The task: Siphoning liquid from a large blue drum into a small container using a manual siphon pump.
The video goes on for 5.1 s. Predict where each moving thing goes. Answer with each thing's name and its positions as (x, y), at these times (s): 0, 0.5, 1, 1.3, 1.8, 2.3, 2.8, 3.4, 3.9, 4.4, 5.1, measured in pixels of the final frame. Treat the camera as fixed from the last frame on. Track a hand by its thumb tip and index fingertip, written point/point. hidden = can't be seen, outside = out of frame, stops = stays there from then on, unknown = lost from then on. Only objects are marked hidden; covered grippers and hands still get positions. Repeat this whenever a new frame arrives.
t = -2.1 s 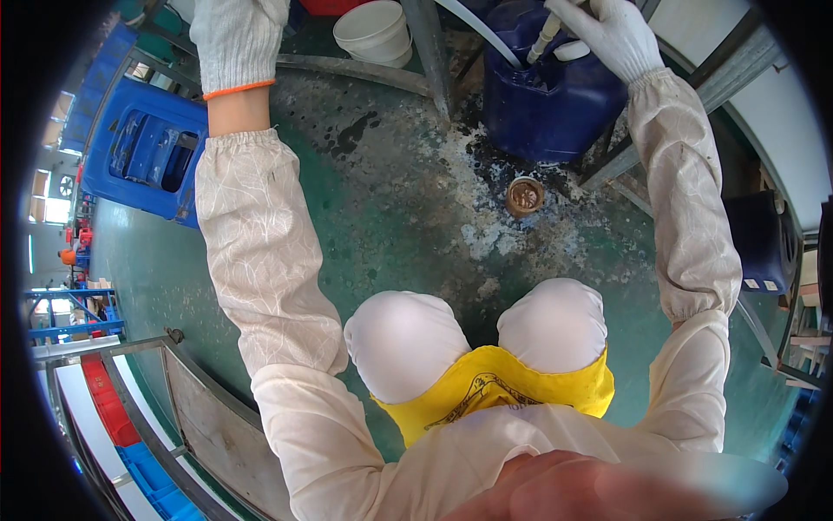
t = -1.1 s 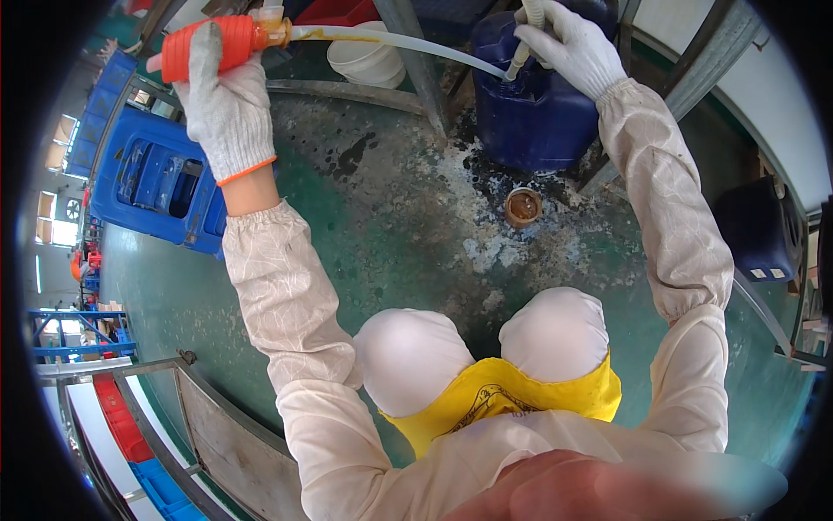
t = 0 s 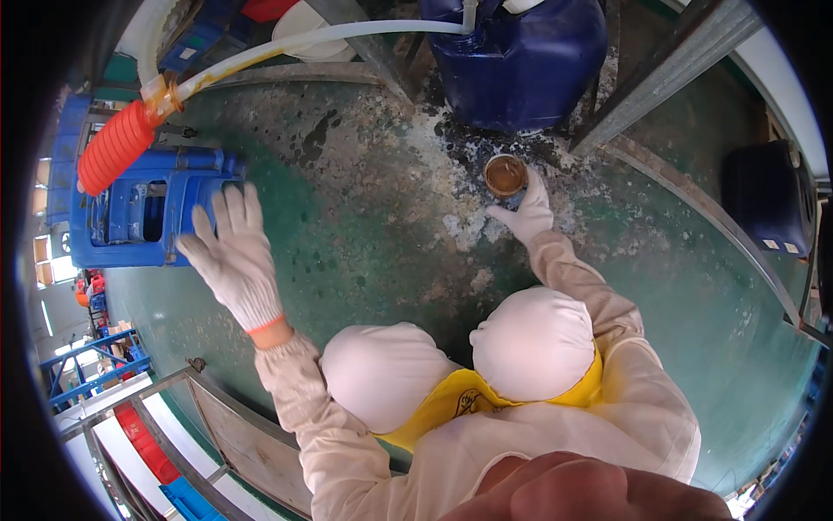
small brown-stained jar: (505, 176) (506, 167) (517, 158) (519, 102) hidden hidden hidden hidden hidden hidden hidden
left hand: (177, 242)/(198, 203) (218, 265)/(238, 230) (270, 236)/(292, 219) (293, 276)/(313, 276) (267, 449)/(301, 446) (135, 422)/(162, 418) (159, 428)/(168, 423) (91, 314)/(102, 314) (110, 331)/(117, 335) (105, 322)/(116, 325) (108, 324)/(120, 327)
right hand: (491, 209)/(528, 168) (491, 187)/(528, 155) (512, 185)/(546, 141) (534, 171)/(586, 91) unknown

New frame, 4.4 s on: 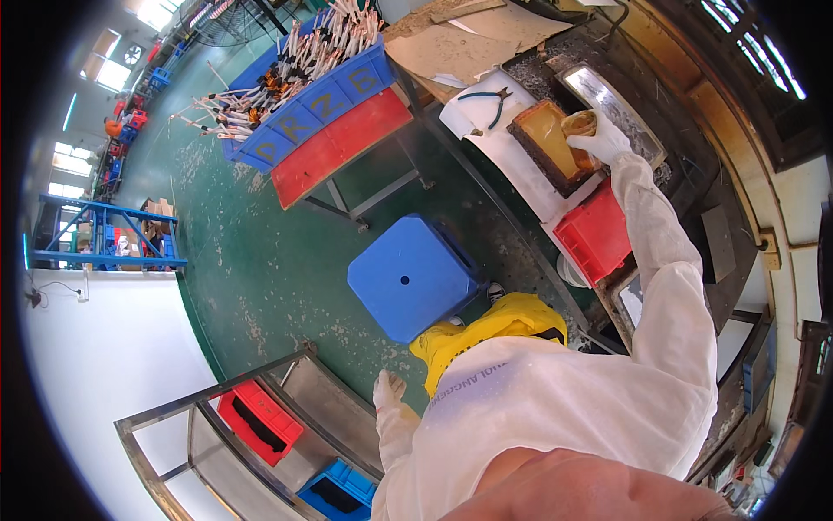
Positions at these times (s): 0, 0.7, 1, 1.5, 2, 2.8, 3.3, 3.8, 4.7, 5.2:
small brown-stained jar: (581, 135) (578, 138) (577, 136) (585, 137) (583, 138) (593, 120) (692, 199) (673, 318) (677, 325) (614, 368)
left hand: (384, 372)/(389, 373) (386, 374)/(391, 375) (388, 375)/(394, 376) (392, 375)/(397, 377) (391, 374)/(396, 376) (384, 364)/(389, 367) (380, 348)/(383, 352) (357, 352)/(359, 355) (376, 358)/(374, 356) (390, 309)/(391, 302)
right hand: (572, 140)/(589, 115) (568, 139)/(583, 118) (567, 139)/(584, 119) (571, 141)/(586, 120) (570, 141)/(586, 120) (590, 114)/(601, 98) (703, 207)/(711, 189) (672, 310)/(694, 309) (683, 328)/(695, 324) (610, 369)/(635, 372)

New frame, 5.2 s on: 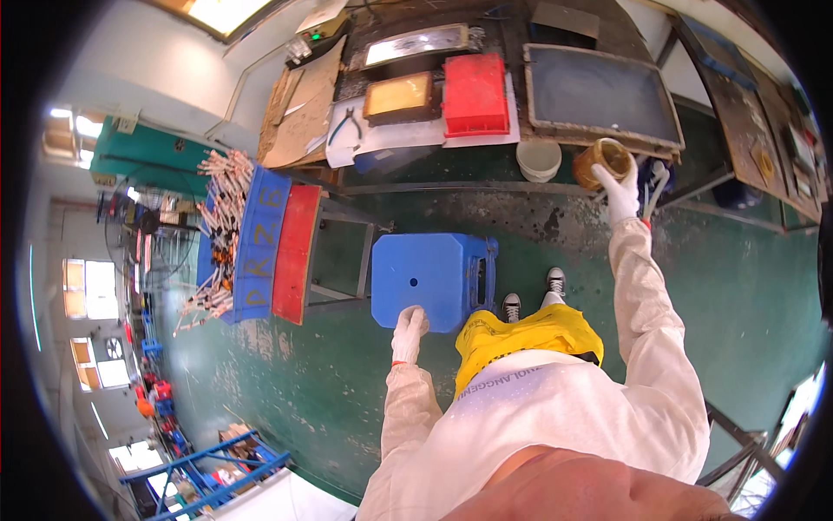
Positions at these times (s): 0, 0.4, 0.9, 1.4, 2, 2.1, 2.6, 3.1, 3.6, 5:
siphon pump with red bulb and white hoses: (655, 193) (655, 193) (655, 193) (655, 193) (655, 193) (655, 193) (655, 193) (655, 193) (655, 193) (674, 215)
small brown-stained jar: (601, 165) (622, 238) (715, 300) (749, 273) (724, 217) (716, 212) (679, 222) (654, 221) stops
left hand: (418, 311)/(419, 308) (452, 299)/(450, 297) (533, 295)/(527, 295) (545, 317)/(540, 324) (636, 282)/(623, 284) (636, 296)/(626, 299) (644, 289)/(638, 290) (613, 256)/(605, 255) (616, 249)/(609, 244) (678, 209)/(671, 195)
right hand: (597, 167)/(621, 150) (606, 244)/(636, 229) (696, 304)/(720, 294) (736, 277)/(752, 270) (718, 228)/(724, 207) (711, 225)/(715, 203) (676, 229)/(680, 212) (650, 227)/(656, 209) (649, 233)/(653, 216) (671, 212)/(671, 208)

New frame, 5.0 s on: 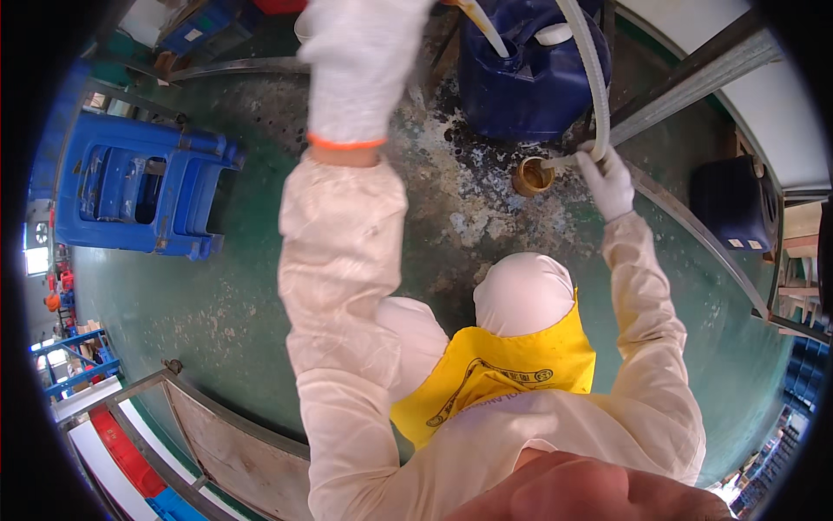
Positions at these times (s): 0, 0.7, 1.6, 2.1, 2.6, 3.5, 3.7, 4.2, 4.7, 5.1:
siphon pump with red bulb and white hoses: (476, 16) (489, 31) (483, 27) (487, 28) (486, 38) (482, 26) (476, 22) stops
left hand: outside (508, 46)/(485, 18) (516, 40)/(487, 20) (512, 42)/(486, 23) (504, 47)/(481, 28) (507, 42)/(483, 26) (505, 37)/(470, 16) (508, 41)/(467, 11) stops
right hand: (579, 154)/(583, 147) (562, 176)/(566, 169) (567, 174)/(572, 170) (569, 175)/(573, 170) (570, 174)/(575, 170) (574, 172)/(580, 170) stops

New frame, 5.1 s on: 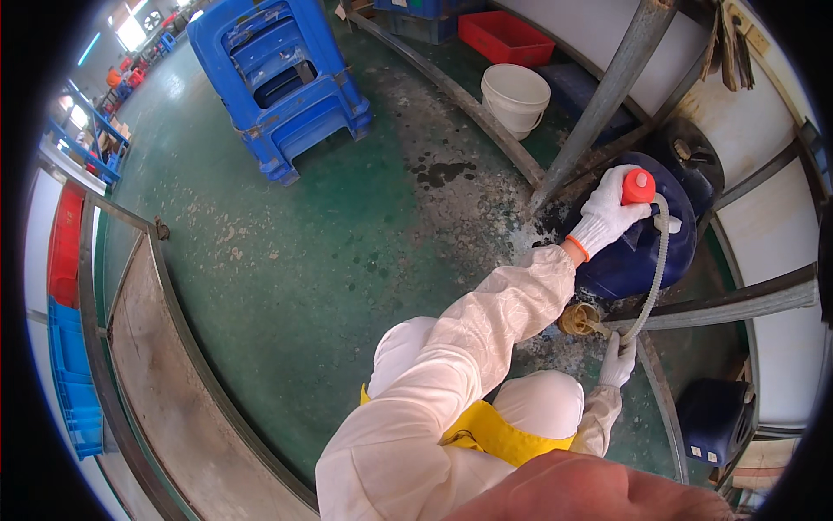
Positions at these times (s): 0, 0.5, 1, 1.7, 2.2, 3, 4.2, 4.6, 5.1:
siphon pump with red bulb and white hoses: (638, 188) (637, 185) (635, 186) (630, 197) (643, 194) (641, 183) (643, 185) (642, 184) (658, 189)
left hand: (646, 212)/(633, 170) (646, 211)/(633, 170) (642, 211)/(626, 169) (636, 213)/(629, 183) (647, 218)/(639, 177) (646, 206)/(633, 171) (657, 209)/(651, 169) (656, 200)/(648, 175) (683, 213)/(677, 149)

